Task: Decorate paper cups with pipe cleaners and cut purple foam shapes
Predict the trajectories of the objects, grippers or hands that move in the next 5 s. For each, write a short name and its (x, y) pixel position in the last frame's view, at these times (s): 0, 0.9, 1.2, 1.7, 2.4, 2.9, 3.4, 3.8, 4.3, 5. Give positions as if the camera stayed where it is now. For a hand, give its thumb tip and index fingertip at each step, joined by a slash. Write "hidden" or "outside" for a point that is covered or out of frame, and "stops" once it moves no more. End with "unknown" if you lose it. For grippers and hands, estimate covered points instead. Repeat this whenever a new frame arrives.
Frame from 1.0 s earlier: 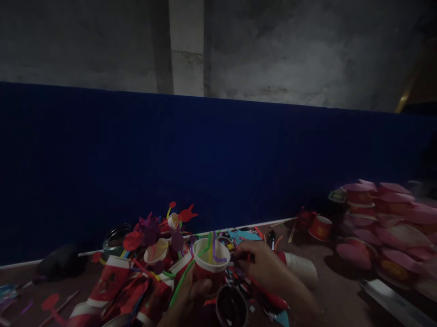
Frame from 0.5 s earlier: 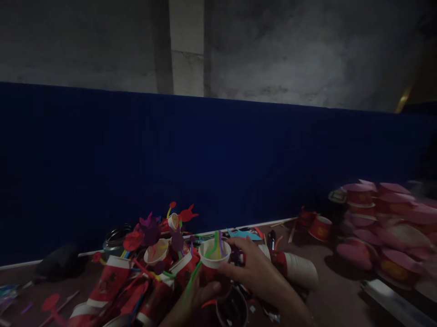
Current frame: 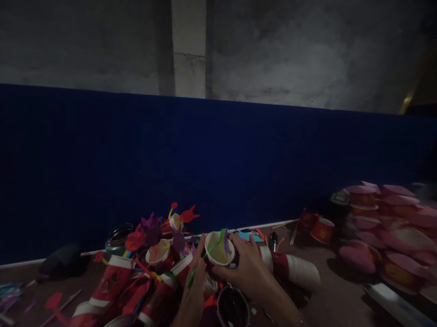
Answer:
red paper cup with green and purple pipe cleaners: (219, 255) (210, 277) (213, 275) (216, 266) (214, 262) (208, 254) (213, 254) (216, 266) (216, 266) (222, 295)
left hand: (199, 256)/(201, 238) (210, 261)/(213, 260) (210, 258)/(208, 240) (227, 291)/(224, 263) (224, 274)/(219, 256) (213, 266)/(209, 240) (197, 244)/(198, 244) (199, 247)/(203, 238) (205, 254)/(206, 245) (215, 265)/(221, 281)
right hand: (217, 268)/(221, 247) (213, 303)/(205, 257) (212, 286)/(209, 264) (224, 256)/(220, 239) (231, 241)/(233, 225) (210, 259)/(205, 245) (218, 257)/(212, 242) (217, 264)/(210, 249) (222, 246)/(215, 247) (220, 266)/(223, 287)

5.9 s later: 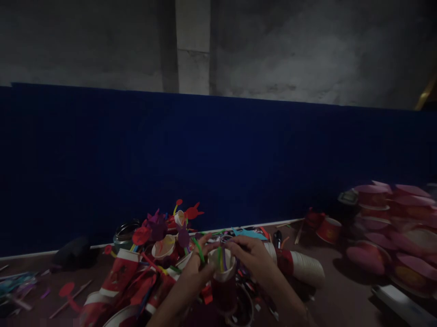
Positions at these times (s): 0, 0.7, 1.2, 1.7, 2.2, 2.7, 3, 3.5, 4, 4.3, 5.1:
red paper cup with green and purple pipe cleaners: (223, 280) (217, 256) (211, 253) (221, 267) (219, 267) (218, 265) (220, 273) (215, 261) (219, 255) (221, 247) (224, 243)
left hand: (218, 259)/(213, 235) (213, 253)/(196, 228) (212, 248)/(205, 232) (232, 281)/(224, 248) (232, 270)/(225, 249) (227, 266)/(221, 244) (222, 271)/(222, 252) (213, 251)/(217, 246) (201, 248)/(201, 226) (190, 247)/(195, 231) (195, 240)/(197, 232)
right hand: (227, 242)/(225, 253) (216, 270)/(213, 241) (224, 253)/(225, 227) (225, 250)/(224, 254) (225, 243)/(223, 236) (229, 246)/(227, 231) (228, 256)/(223, 256) (245, 233)/(242, 217) (238, 228)/(230, 228) (242, 226)/(236, 229) (248, 225)/(247, 220)

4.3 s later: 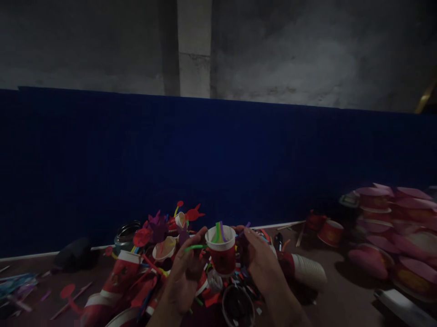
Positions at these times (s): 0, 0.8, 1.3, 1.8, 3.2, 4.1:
red paper cup with green and purple pipe cleaners: (222, 249) (226, 245) (222, 286) (218, 293) (225, 291) (227, 299)
left hand: (192, 248)/(196, 232) (197, 241)/(198, 234) (210, 245)/(215, 251) (213, 248)/(217, 256) (215, 255)/(218, 255) (211, 256)/(214, 260)
right hand: (243, 228)/(237, 230) (250, 227)/(248, 222) (224, 252)/(220, 258) (221, 255)/(218, 268) (221, 252)/(217, 252) (217, 259)/(220, 269)

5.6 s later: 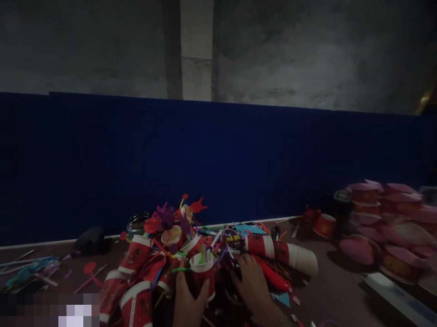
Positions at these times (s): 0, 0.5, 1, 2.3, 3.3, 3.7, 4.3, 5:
red paper cup with green and purple pipe cleaners: (203, 275) (218, 280) (211, 275) (202, 273) (212, 285) (213, 286) (214, 294) (206, 294)
left hand: (201, 279)/(185, 262) (197, 284)/(183, 259) (206, 274)/(205, 256) unknown
right hand: (236, 269)/(234, 261) (242, 284)/(236, 265) (222, 272)/(214, 259) (218, 255)/(223, 276) (213, 254)/(213, 270) (211, 256)/(217, 274) (209, 261)/(212, 279) (212, 257)/(216, 275)

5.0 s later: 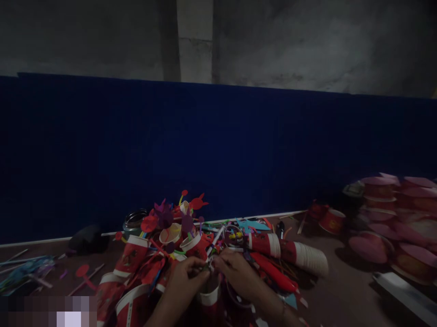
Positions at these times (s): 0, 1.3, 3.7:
red paper cup with green and purple pipe cleaners: (209, 297) (205, 301) (185, 300)
left hand: (208, 273)/(209, 271) (210, 297)/(216, 281) (218, 326)/(211, 323)
right hand: (215, 258)/(219, 277) (236, 250)/(229, 253) (238, 312)/(234, 317)

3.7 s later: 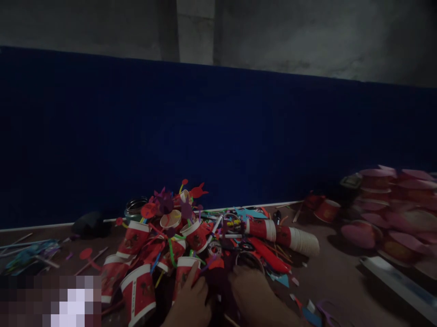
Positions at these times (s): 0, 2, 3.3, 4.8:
red paper cup with green and purple pipe cleaners: (186, 279) (182, 281) (181, 276) (176, 271)
round dark container with pale rim: (249, 265) (249, 265) (266, 283) hidden
left hand: (216, 301)/(210, 299) (208, 300)/(200, 303) (210, 310)/(210, 293) (198, 294)/(201, 278)
right hand: (234, 290)/(231, 293) (220, 290)/(222, 295) (230, 319)/(214, 289) (228, 251)/(226, 232)

